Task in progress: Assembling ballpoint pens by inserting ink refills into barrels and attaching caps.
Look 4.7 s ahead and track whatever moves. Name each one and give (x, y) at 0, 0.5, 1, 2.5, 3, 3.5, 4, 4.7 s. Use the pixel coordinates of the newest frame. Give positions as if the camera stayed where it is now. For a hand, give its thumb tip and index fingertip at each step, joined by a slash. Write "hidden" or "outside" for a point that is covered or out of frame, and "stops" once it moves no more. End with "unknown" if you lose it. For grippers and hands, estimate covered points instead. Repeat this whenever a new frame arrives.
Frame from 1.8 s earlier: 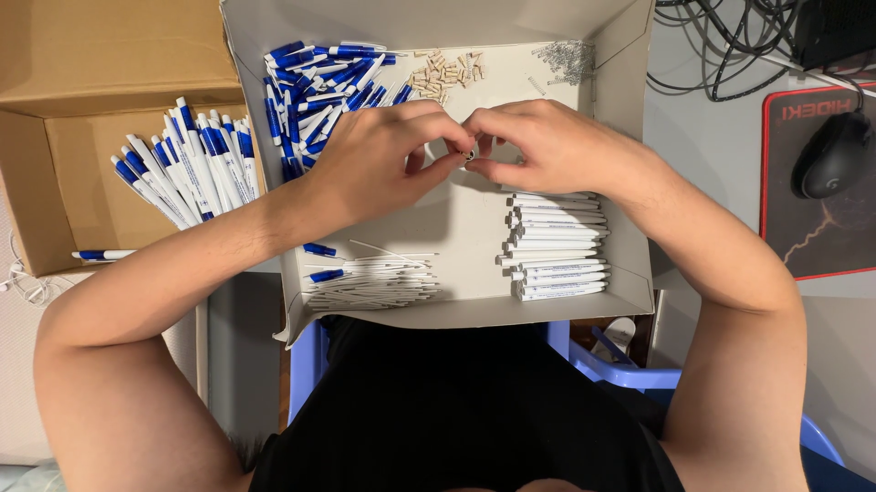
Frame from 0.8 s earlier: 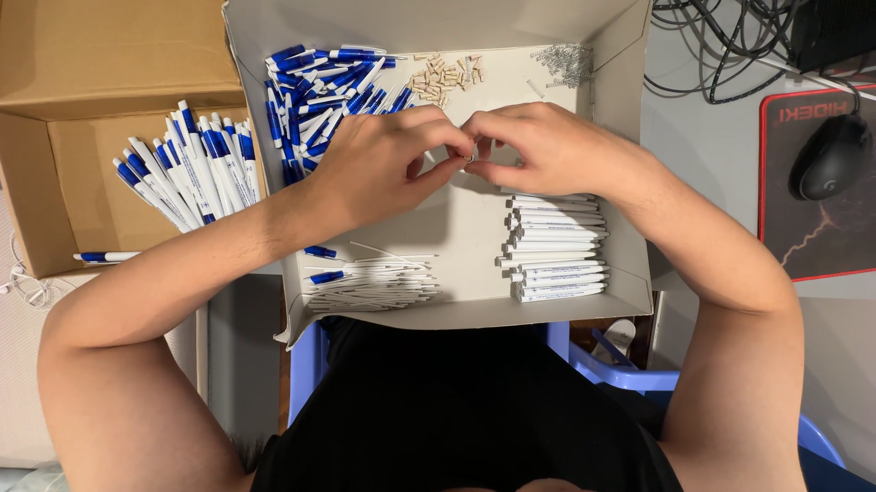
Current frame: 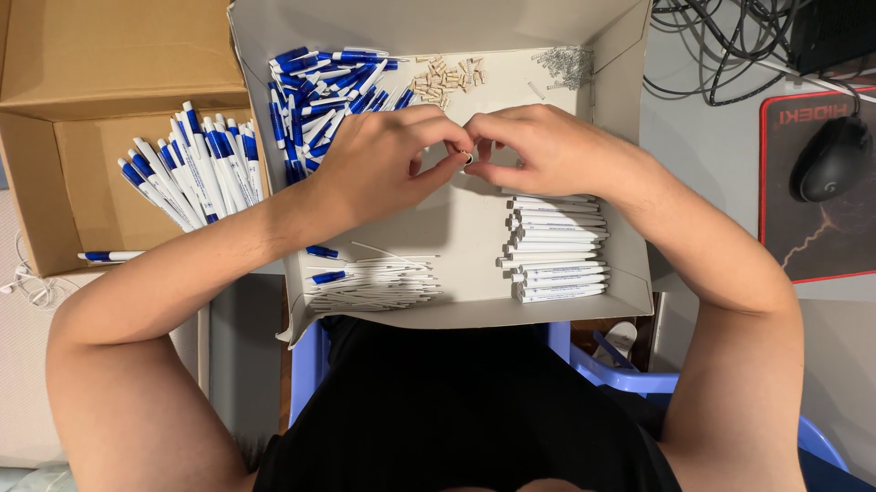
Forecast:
white pen barrel: (469, 157) (472, 159) (472, 160) (470, 147) (486, 137) (507, 125) (503, 129) (501, 134)
blue and white pen cap: hidden hidden hidden hidden hidden (416, 99) (417, 119) (421, 125)
small beige plastic pen insert: (465, 154) hidden hidden (462, 144) (460, 126) (458, 117) (455, 124) (454, 129)
left hand: (455, 154)/(458, 157) (456, 158)/(461, 160) (458, 156)/(457, 162) (385, 120)/(377, 123) (401, 131)/(395, 122) (407, 109)/(401, 90) (403, 125)/(402, 107) (412, 130)/(403, 114)
right hand: (478, 172)/(471, 158) (475, 171)/(471, 155) (474, 171)/(473, 159) (475, 160)/(472, 147) (482, 141)/(480, 134) (483, 126)/(480, 121) (480, 130)/(477, 123) (478, 134)/(474, 129)

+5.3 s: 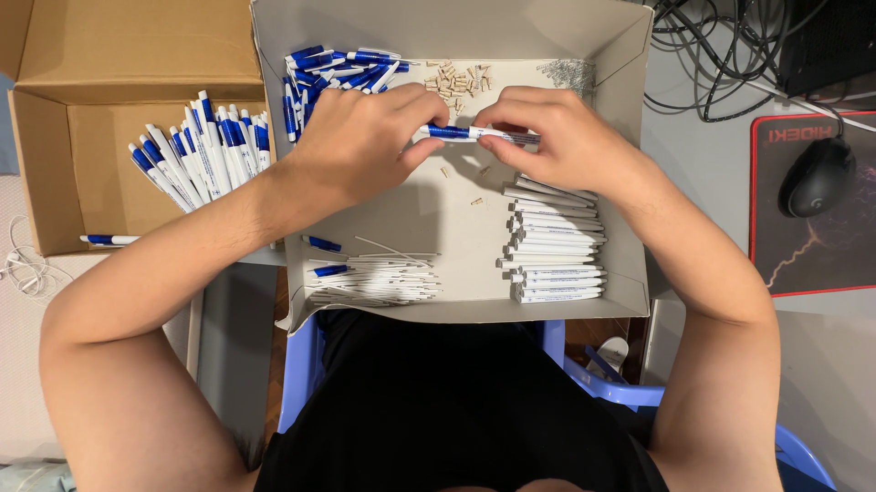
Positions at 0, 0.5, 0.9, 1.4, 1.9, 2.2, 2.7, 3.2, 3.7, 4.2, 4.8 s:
white pen barrel: (511, 137) (509, 154) (512, 163) (508, 181) (519, 192) (517, 198) (518, 210) (524, 217) (499, 225) (493, 222) (486, 231)
blue and white pen cap: (446, 133) (439, 149) (443, 159) (441, 179) (455, 190) (451, 198) (450, 207) (466, 215) (436, 233) (419, 227) (418, 234)
left hand: (440, 141)/(430, 123) (443, 154)/(442, 145) (446, 163)/(457, 154) (443, 194)/(464, 182) (450, 192)/(474, 181) (453, 202)/(471, 194) (455, 215)/(463, 204) (472, 224)/(481, 213) (433, 241)/(462, 224) (424, 237)/(447, 219) (421, 243)/(441, 227)
right hand: (483, 139)/(476, 132) (481, 152)/(465, 152) (482, 162)/(467, 165) (481, 182)/(468, 173) (487, 189)/(471, 193) (486, 192)/(469, 195) (492, 211)/(492, 190) (488, 216)/(488, 195) (530, 224)/(508, 217) (526, 231)/(508, 212) (529, 224)/(521, 241)

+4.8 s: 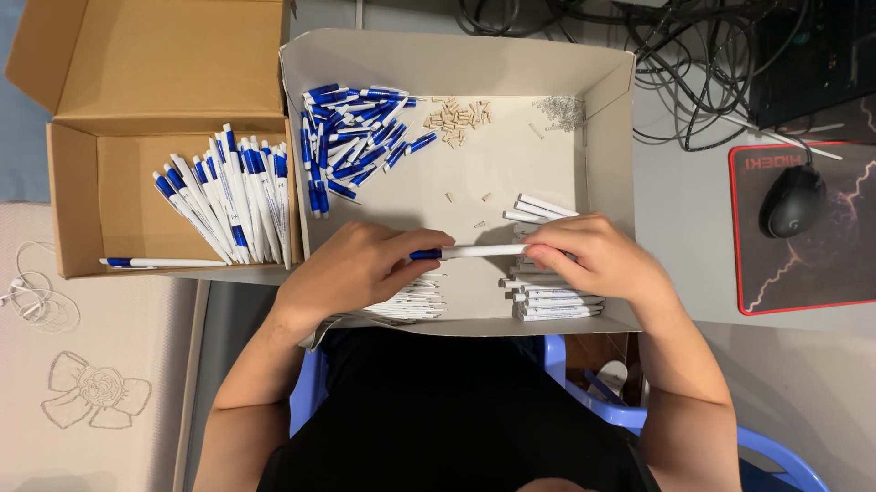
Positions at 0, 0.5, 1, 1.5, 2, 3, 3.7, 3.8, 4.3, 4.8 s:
right hand: (529, 244)/(523, 260) (527, 250)/(513, 237) (532, 243)/(528, 257) (528, 247)/(515, 244) (524, 256)/(515, 248) (527, 251)/(523, 264) (526, 256)/(513, 254) (523, 262)/(508, 246) (521, 257)/(513, 249) (522, 252)/(542, 273)

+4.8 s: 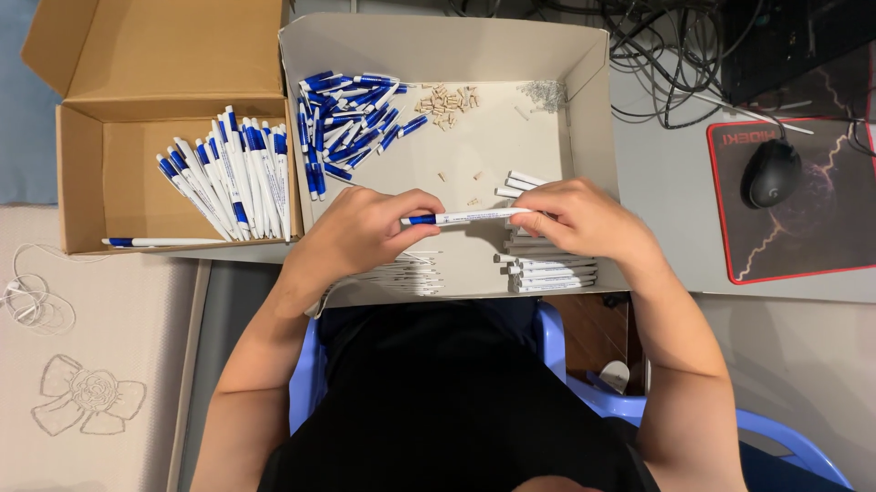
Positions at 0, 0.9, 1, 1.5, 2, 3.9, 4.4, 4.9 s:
white pen barrel: (483, 215) (208, 146) (203, 145) (252, 142) stops
blue and white pen cap: (420, 220) (140, 72) (159, 91) (230, 115) stops
left hand: (429, 228)/(436, 215) (167, 76)/(150, 87) (185, 95)/(161, 87) (233, 142)/(211, 127) (230, 142)/(206, 124) (435, 139)/(418, 143) unknown
right hand: (514, 214)/(534, 234) (515, 197)/(514, 210) stops

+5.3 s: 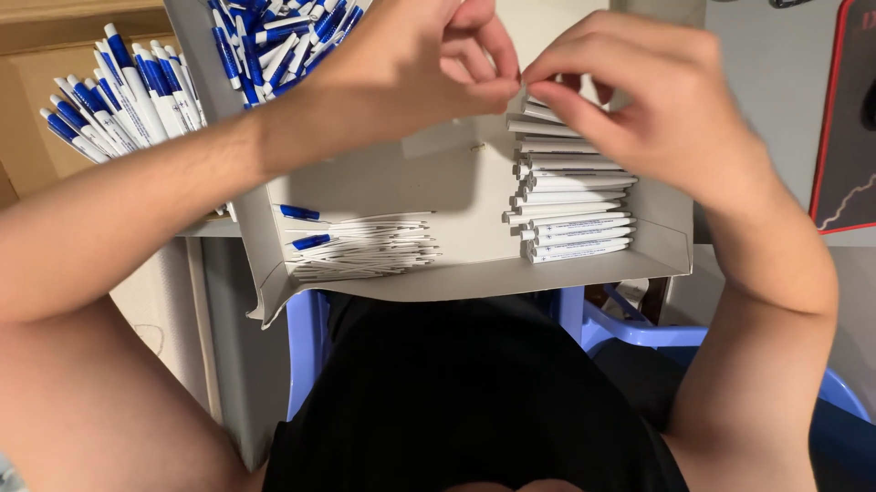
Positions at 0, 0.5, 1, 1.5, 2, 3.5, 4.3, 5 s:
thin white ink refill: hidden (441, 76) (443, 102) (443, 105) (443, 109) (452, 124) (447, 104) (446, 114)
small metal spring: (523, 81) (523, 57) (501, 88) (500, 94) (498, 99) (488, 121) (483, 94) (486, 100)
white pen barrel: (580, 107) (580, 107) (580, 107) (580, 107) (580, 107) (580, 107) (580, 107) (536, 107)
left hand: (514, 89)/(458, 60) (414, 94)/(399, 100) (413, 112)/(402, 112) (415, 116)/(403, 121) (416, 118)/(406, 121) (446, 129)/(442, 116) (433, 104)/(436, 100) (429, 105)/(433, 106)
right hand: (529, 79)/(531, 85) (542, 51)/(547, 59) (519, 76)/(514, 91) (534, 79)/(517, 101) (521, 91)/(512, 104) (497, 123)/(506, 110) (557, 104)/(568, 99) (557, 109)/(570, 103)

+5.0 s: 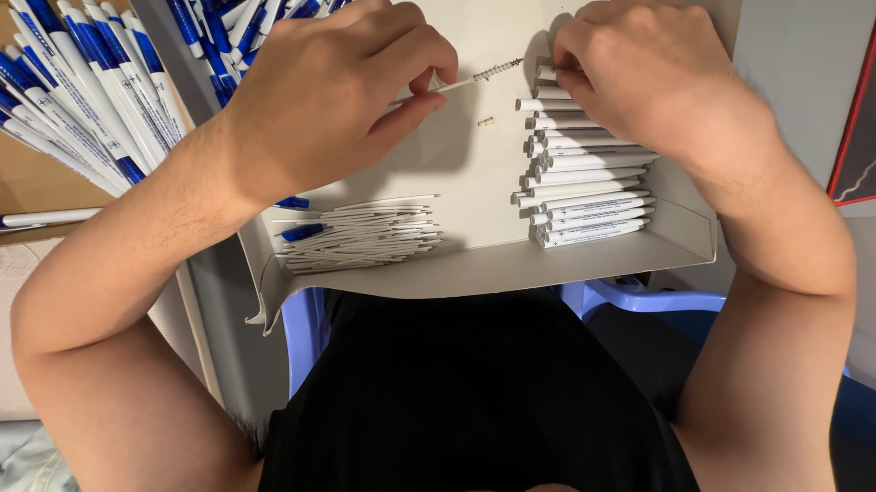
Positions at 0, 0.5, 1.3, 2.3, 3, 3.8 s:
white pen barrel: (550, 74) (563, 49) (529, 79) (522, 81) (518, 86) (517, 90)
left hand: (428, 75)/(434, 77) (401, 64)/(420, 69) (452, 92)/(461, 79) (403, 88)/(429, 93) (389, 87)/(398, 105) (449, 61)/(463, 55)
right hand: (569, 73)/(584, 66) (553, 65)/(550, 43) (517, 82)/(517, 74) (509, 83)/(513, 68) (509, 90)/(515, 75) (506, 95)/(509, 77)

